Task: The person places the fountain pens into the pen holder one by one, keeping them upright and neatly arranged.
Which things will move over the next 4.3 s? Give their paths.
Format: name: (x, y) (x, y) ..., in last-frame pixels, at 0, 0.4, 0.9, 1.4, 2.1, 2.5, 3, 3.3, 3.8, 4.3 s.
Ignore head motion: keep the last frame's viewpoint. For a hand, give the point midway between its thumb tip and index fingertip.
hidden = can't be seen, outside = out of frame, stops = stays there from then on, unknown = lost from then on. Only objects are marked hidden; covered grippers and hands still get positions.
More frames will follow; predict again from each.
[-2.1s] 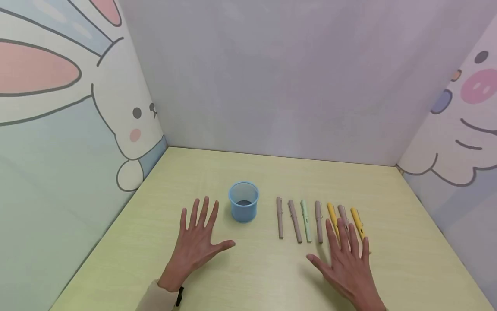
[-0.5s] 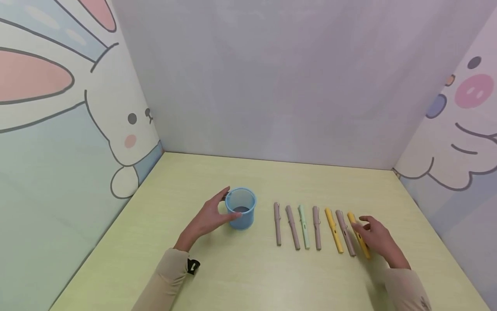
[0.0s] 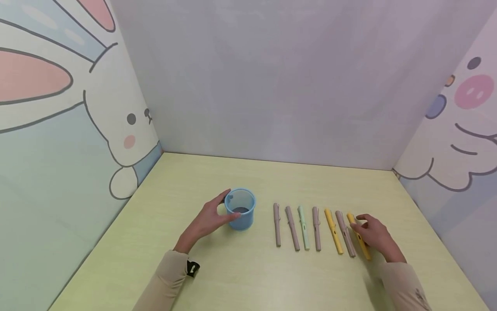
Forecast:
yellow fountain pen: (360, 236) (360, 237) (361, 237) (350, 226) (325, 214) (318, 211) (306, 195) (294, 190) (276, 183) (260, 187)
right hand: (359, 223) (359, 224) (361, 224) (355, 210) (334, 200) (327, 195) (315, 185) (303, 181) (284, 175) (273, 175)

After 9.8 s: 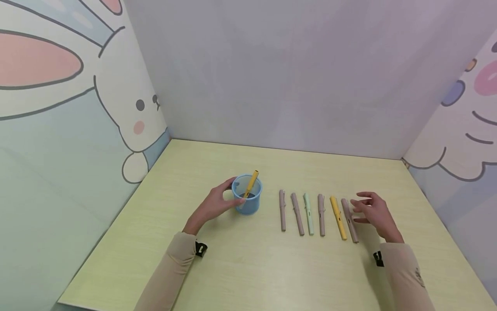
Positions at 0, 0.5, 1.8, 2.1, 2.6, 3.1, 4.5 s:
grayish mauve fountain pen: (349, 220) (349, 220) (349, 220) (349, 220) (349, 220) (351, 219) (337, 202)
right hand: (359, 198) (357, 202) (351, 206) (350, 207) (351, 207) (354, 205) (343, 187)

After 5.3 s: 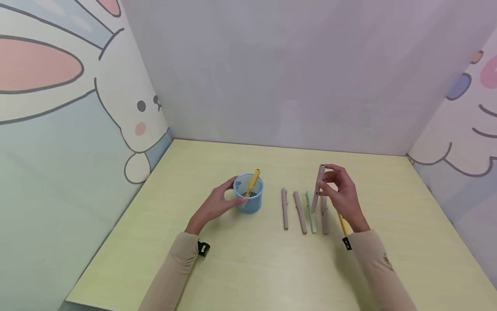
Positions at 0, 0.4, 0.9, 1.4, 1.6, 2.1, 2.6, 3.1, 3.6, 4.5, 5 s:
grayish mauve fountain pen: (318, 188) (309, 182) (296, 178) (285, 173) (281, 172) (274, 172) (269, 172) (267, 171) (262, 175) (256, 182) (253, 181)
right hand: (325, 175) (317, 170) (303, 166) (292, 160) (289, 159) (281, 159) (277, 159) (276, 160) (270, 165) (267, 169) (274, 169)

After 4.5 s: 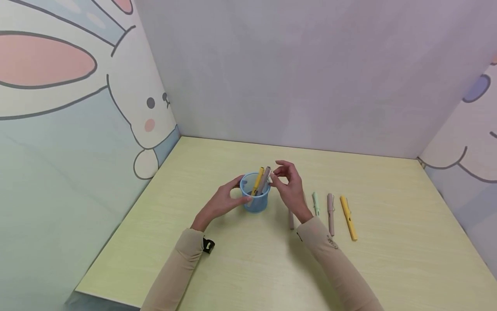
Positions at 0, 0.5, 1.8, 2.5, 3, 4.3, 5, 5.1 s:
right hand: (274, 169) (282, 169) (323, 177) (344, 183) (351, 190) (354, 197) stops

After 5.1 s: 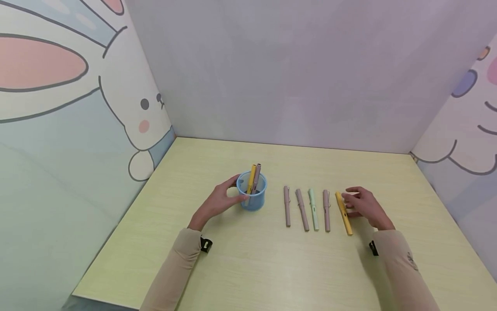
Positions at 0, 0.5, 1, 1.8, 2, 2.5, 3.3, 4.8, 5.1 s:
yellow fountain pen: (344, 213) (344, 213) (343, 214) (343, 213) (344, 214) (345, 214) (340, 202) (319, 187) (312, 183)
right hand: (348, 194) (345, 197) (344, 200) (346, 201) (346, 201) (347, 200) (346, 187) (326, 172) (320, 170)

